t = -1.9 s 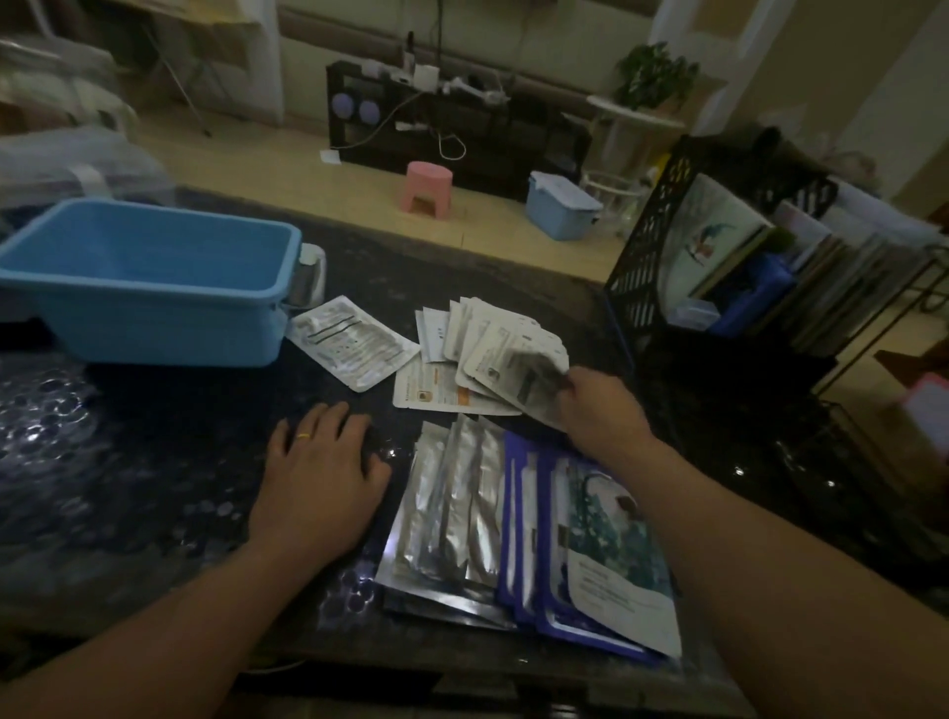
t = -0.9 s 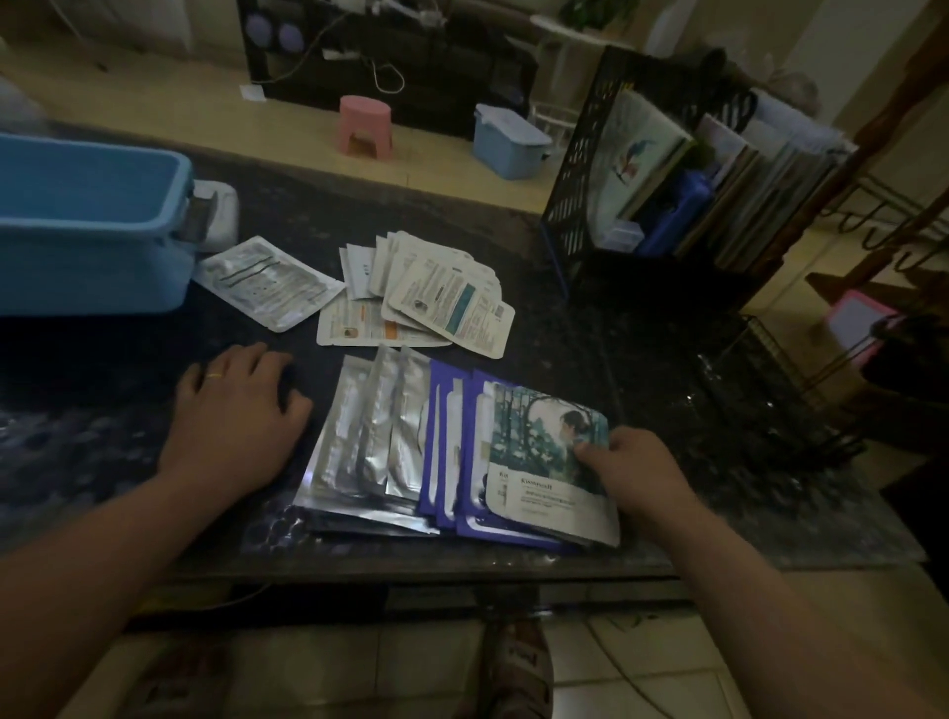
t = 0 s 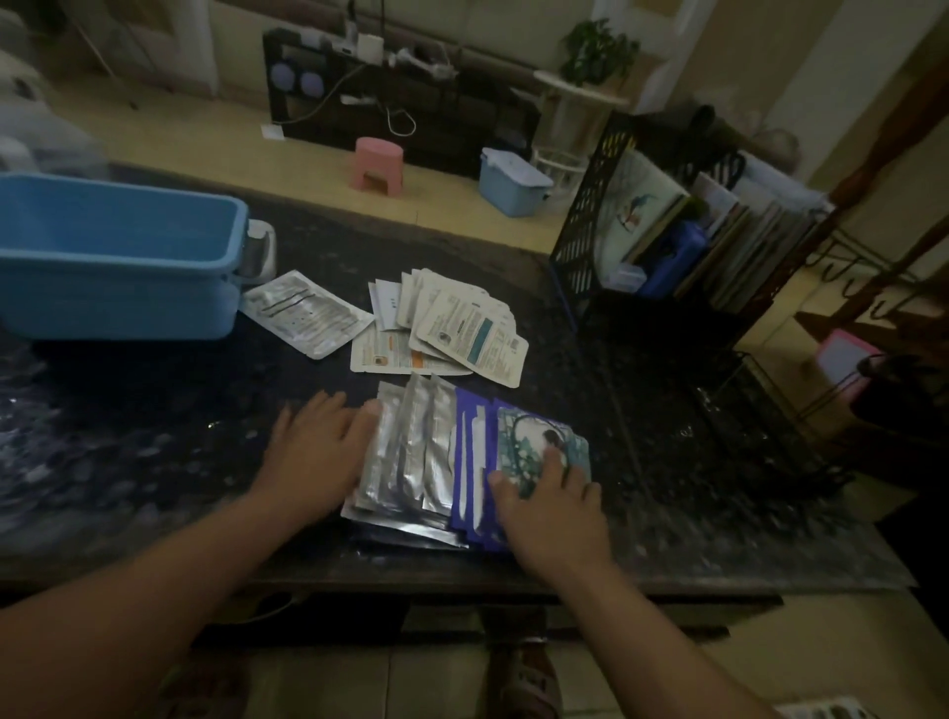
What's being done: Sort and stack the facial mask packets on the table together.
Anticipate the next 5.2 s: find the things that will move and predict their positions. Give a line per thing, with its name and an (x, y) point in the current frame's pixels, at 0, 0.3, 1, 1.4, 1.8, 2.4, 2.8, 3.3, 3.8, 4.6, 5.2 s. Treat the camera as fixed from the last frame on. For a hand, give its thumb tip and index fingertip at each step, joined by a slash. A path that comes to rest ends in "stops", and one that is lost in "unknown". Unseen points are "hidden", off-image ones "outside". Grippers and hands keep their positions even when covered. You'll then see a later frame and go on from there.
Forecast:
green illustrated mask packet: (541, 463) (508, 443) (506, 470) (506, 470) (506, 470) (506, 470) (506, 470) (506, 470) (506, 470) hidden hidden
green illustrated mask packet: (474, 338) (474, 338) (456, 326) (462, 326) (593, 372) (534, 483) (538, 491) (538, 491) (538, 491) (517, 436) (485, 433)
blue illustrated mask packet: hidden hidden hidden hidden (465, 331) (465, 331) (465, 331) (461, 319) (543, 299) (578, 471) (534, 440)
stack of silver and purple mask packets: (433, 463) (427, 455) (425, 463) (425, 463) (425, 463) (425, 463) (425, 463) (425, 463) (425, 463) (422, 449) (363, 423)
left hand: (375, 401)/(370, 406) (397, 428)/(378, 413) (359, 420)/(345, 405) (360, 421)/(345, 406) (362, 415)/(347, 402) (357, 419)/(345, 402) (356, 422)/(344, 408) (357, 418)/(351, 406) (354, 402)/(345, 389) (577, 596)/(579, 488) (498, 500)/(500, 444)
right hand: (497, 469)/(555, 447) (456, 451)/(519, 430) (445, 364)/(479, 319) (476, 352)/(475, 356) (616, 357)/(599, 375) (544, 454)/(573, 457) (492, 342)/(510, 364) (446, 357)/(456, 348) (550, 313)/(533, 309) (574, 480)/(594, 465) (517, 481)/(541, 419)

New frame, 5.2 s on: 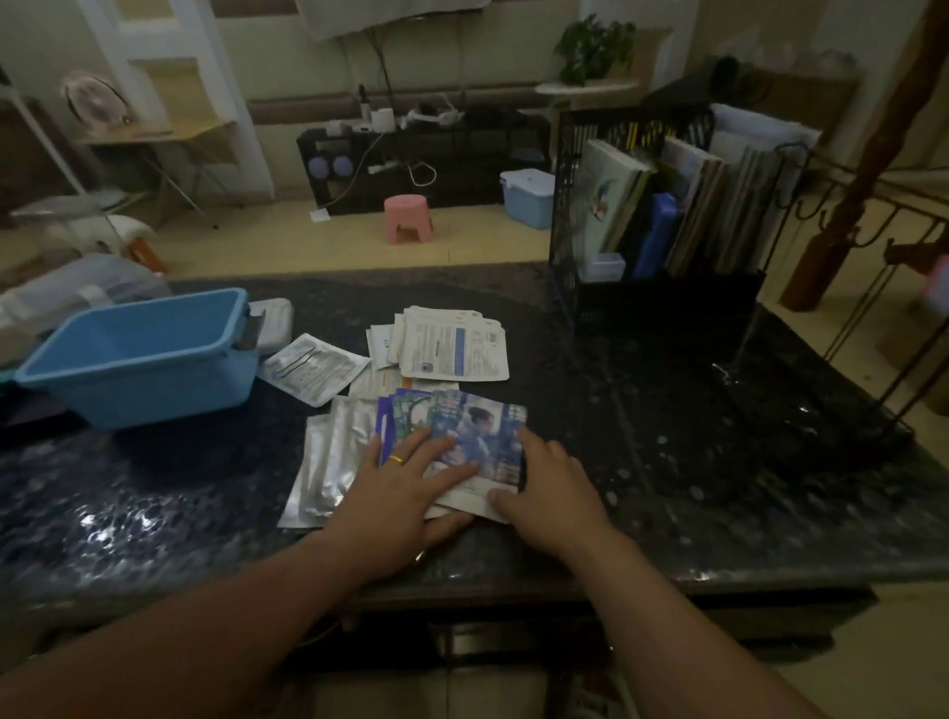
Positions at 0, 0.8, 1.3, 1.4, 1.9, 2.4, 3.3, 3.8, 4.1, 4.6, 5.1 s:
green illustrated mask packet: (456, 449) (421, 451) (432, 461) stops
blue illustrated mask packet: (482, 449) (435, 457) (410, 463) stops
blue illustrated mask packet: (455, 348) (455, 348) (455, 348) (443, 345) (443, 337) (454, 327) (483, 468) (421, 464) stops
blue illustrated mask packet: hidden hidden hidden hidden hidden (446, 347) (446, 347) (446, 347) (432, 344) (388, 343) (388, 343)
stack of silver and purple mask packets: (344, 457) (366, 474) (338, 471) (342, 494) stops
left hand: (469, 512)/(476, 458) (363, 460)/(363, 427) (328, 391)/(319, 378) (323, 387)/(318, 378) (298, 391)/(298, 386) (346, 366)/(347, 358) (379, 387)/(381, 384) (344, 371)/(347, 366) (312, 367)/(320, 361) (389, 394)/(404, 411) (392, 386)/(417, 409)
right hand: (490, 491)/(516, 426) (440, 468)/(474, 426) (443, 378)/(474, 361) (422, 371)/(460, 340) (428, 378)/(441, 359) (484, 280)/(484, 286) (520, 467)/(531, 480) (475, 385)/(487, 386) (433, 380)/(453, 346) (413, 316)/(409, 359) (400, 318)/(420, 379)

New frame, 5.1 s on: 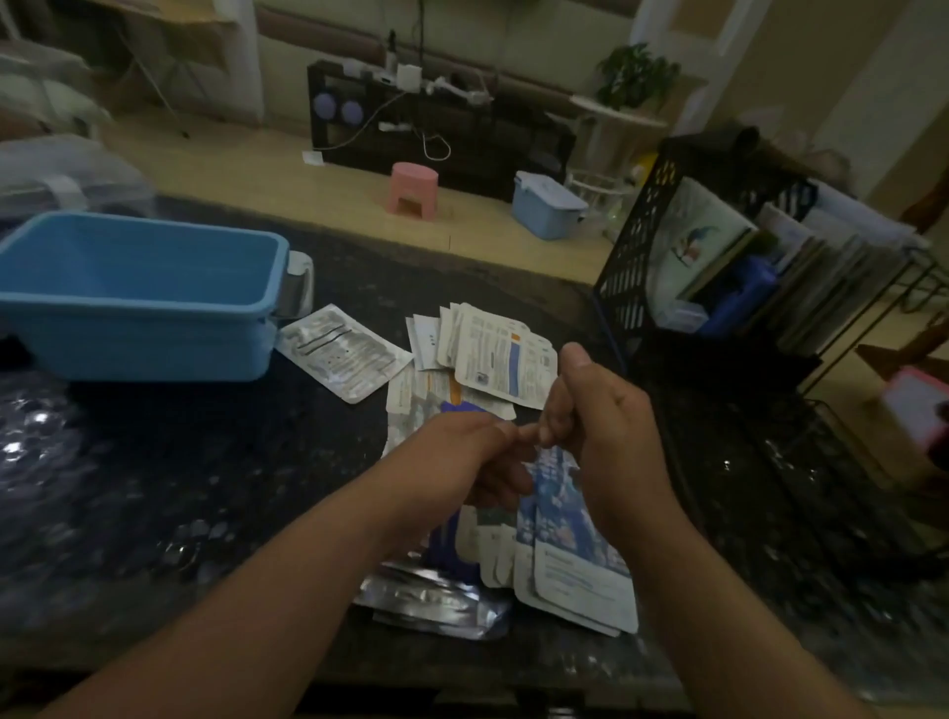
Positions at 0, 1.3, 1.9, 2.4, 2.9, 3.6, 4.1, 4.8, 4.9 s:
blue illustrated mask packet: (506, 363) (645, 413) (616, 546) (601, 550) (581, 547) stops
orange illustrated mask packet: hidden (510, 356) (510, 356) (510, 356) (497, 346) (583, 381) (655, 501) (620, 548) (614, 553)
left hand: (506, 421)/(531, 456) (452, 403)/(468, 414) (504, 413)/(511, 422) (445, 379)/(459, 390) (371, 353)/(383, 358) (491, 372)/(479, 370) (530, 445)/(538, 454) (468, 412)/(480, 423) (459, 408)/(474, 418)
right hand: (567, 351)/(562, 428) (690, 392)/(670, 377) (622, 510)/(622, 514) (594, 498)/(633, 476) (472, 385)/(491, 348) (631, 337)/(605, 351) (669, 490)/(659, 484) (628, 527)/(671, 522) (619, 517)/(652, 507)

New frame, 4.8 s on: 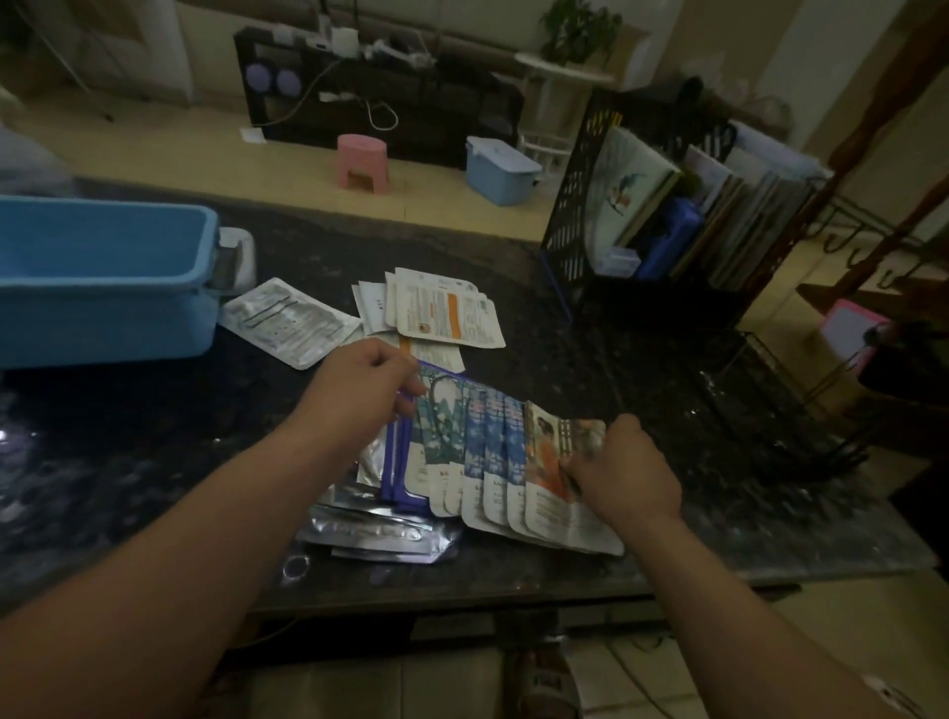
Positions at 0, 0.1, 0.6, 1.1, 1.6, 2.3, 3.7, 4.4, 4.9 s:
orange illustrated mask packet: (566, 477) (558, 480) (532, 476) stops
orange illustrated mask packet: (449, 314) (449, 314) (430, 305) (464, 279) (512, 430) (588, 482) (554, 485) stops
orange illustrated mask packet: hidden hidden hidden (440, 307) (440, 307) (440, 307) (438, 301) (550, 424) (611, 488)
left hand: (406, 361)/(420, 370) (398, 358)/(413, 367) (323, 328)/(333, 328) (355, 334)/(364, 336) (479, 395)/(468, 406) (433, 369)/(438, 377) (334, 324)/(345, 320) (503, 407)/(506, 425) (436, 367)/(452, 377)
right hand: (571, 457)/(609, 448) (561, 448)/(589, 435) (427, 342)/(439, 302) (476, 298)/(479, 294) (533, 405)/(521, 394) (583, 466)/(600, 483) (473, 320)/(473, 321) (577, 412)/(563, 403) (613, 473)/(630, 486)

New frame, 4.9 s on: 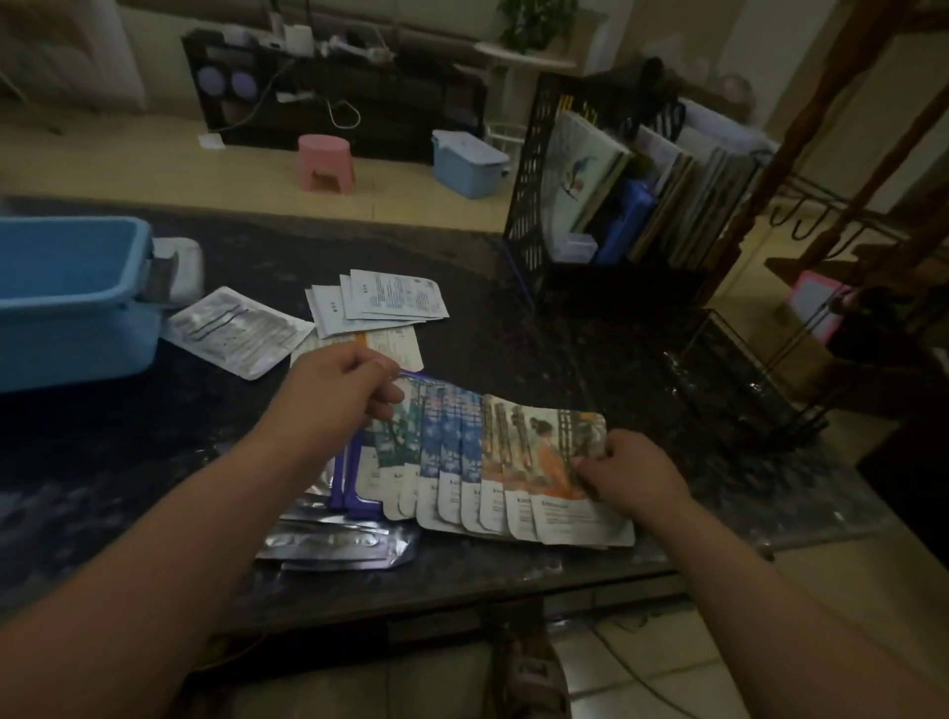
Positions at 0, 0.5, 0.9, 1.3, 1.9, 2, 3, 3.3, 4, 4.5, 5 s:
orange illustrated mask packet: (572, 476) (541, 488) stops
orange illustrated mask packet: (374, 348) (374, 348) (374, 348) (374, 348) (374, 348) (374, 348) (374, 348) (374, 348) (356, 357) (337, 329) (442, 417)
small white sachet: (397, 295) (397, 295) (382, 292) (392, 296) (350, 355) (348, 362) (585, 442) (574, 471) (553, 472) stops
left hand: (382, 367)/(399, 376) (286, 323)/(299, 320) (243, 325)/(254, 323) (239, 329)/(250, 328) (341, 337)/(351, 337) (335, 343)/(344, 340) (321, 341)/(333, 349) (293, 328)/(306, 333) (211, 314)/(222, 310) (234, 322)/(246, 322) (423, 386)/(431, 390)
right hand: (576, 460)/(593, 472) (447, 374)/(453, 369) (383, 322)/(388, 284) (410, 320)/(405, 306) (380, 326)/(363, 325) (421, 338)/(404, 355) (602, 437)/(601, 436) (590, 451)/(610, 438) (362, 388)/(344, 343) (350, 340)/(357, 333) (466, 397)/(447, 397)

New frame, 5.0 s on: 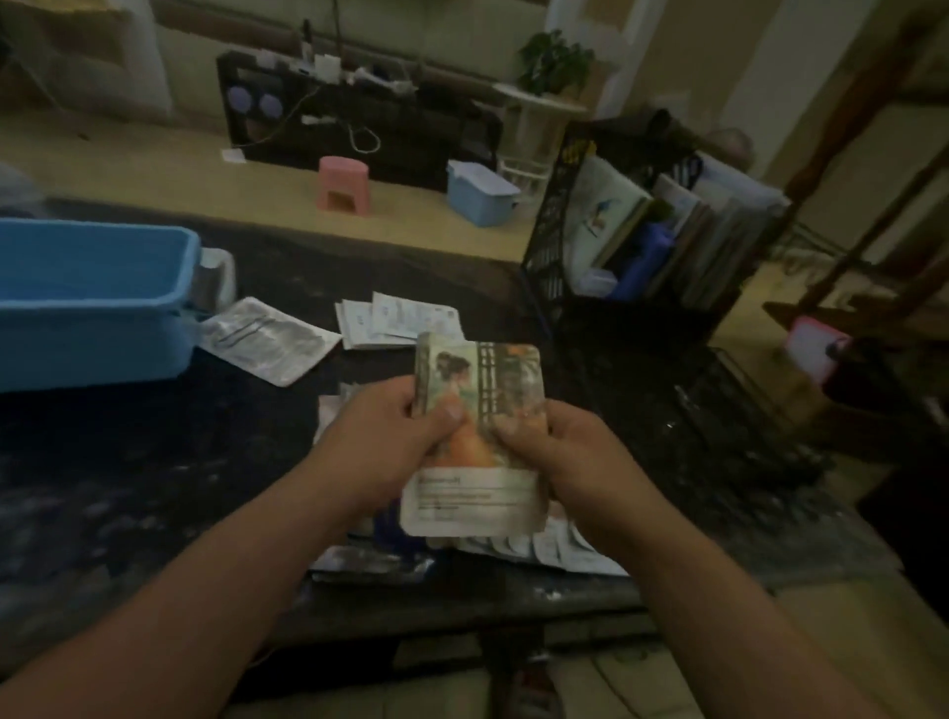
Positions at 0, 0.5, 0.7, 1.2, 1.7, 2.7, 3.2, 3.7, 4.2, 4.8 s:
orange illustrated mask packet: (474, 434) (612, 488) (611, 496) hidden hidden hidden hidden (635, 539) (635, 539) hidden
silver and gold foil mask packet: (267, 341) (267, 341) (267, 341) (267, 341) (252, 328) (478, 432) (543, 376) (589, 419) (619, 498) hidden
bunch of small white sachets: (397, 320) (397, 320) (397, 320) (397, 320) (397, 320) (397, 320) (397, 320) (397, 320) (397, 320) (376, 323)
left hand: (459, 404)/(466, 408) (434, 383)/(437, 401) (408, 373)/(415, 390) (226, 366)/(233, 371) (215, 374)/(224, 372) (448, 408)/(461, 420) (500, 395)/(507, 400) (475, 388)/(486, 390) (389, 348)/(404, 356) (269, 325)/(281, 325)
right hand: (503, 416)/(483, 416) (630, 487)/(630, 501) (617, 493)/(647, 505) (344, 362)/(358, 358) (230, 352)/(242, 339) (514, 413)/(503, 419) (565, 404)/(549, 402) (615, 427)/(604, 427) (624, 481)/(658, 478) (394, 355)/(378, 302)

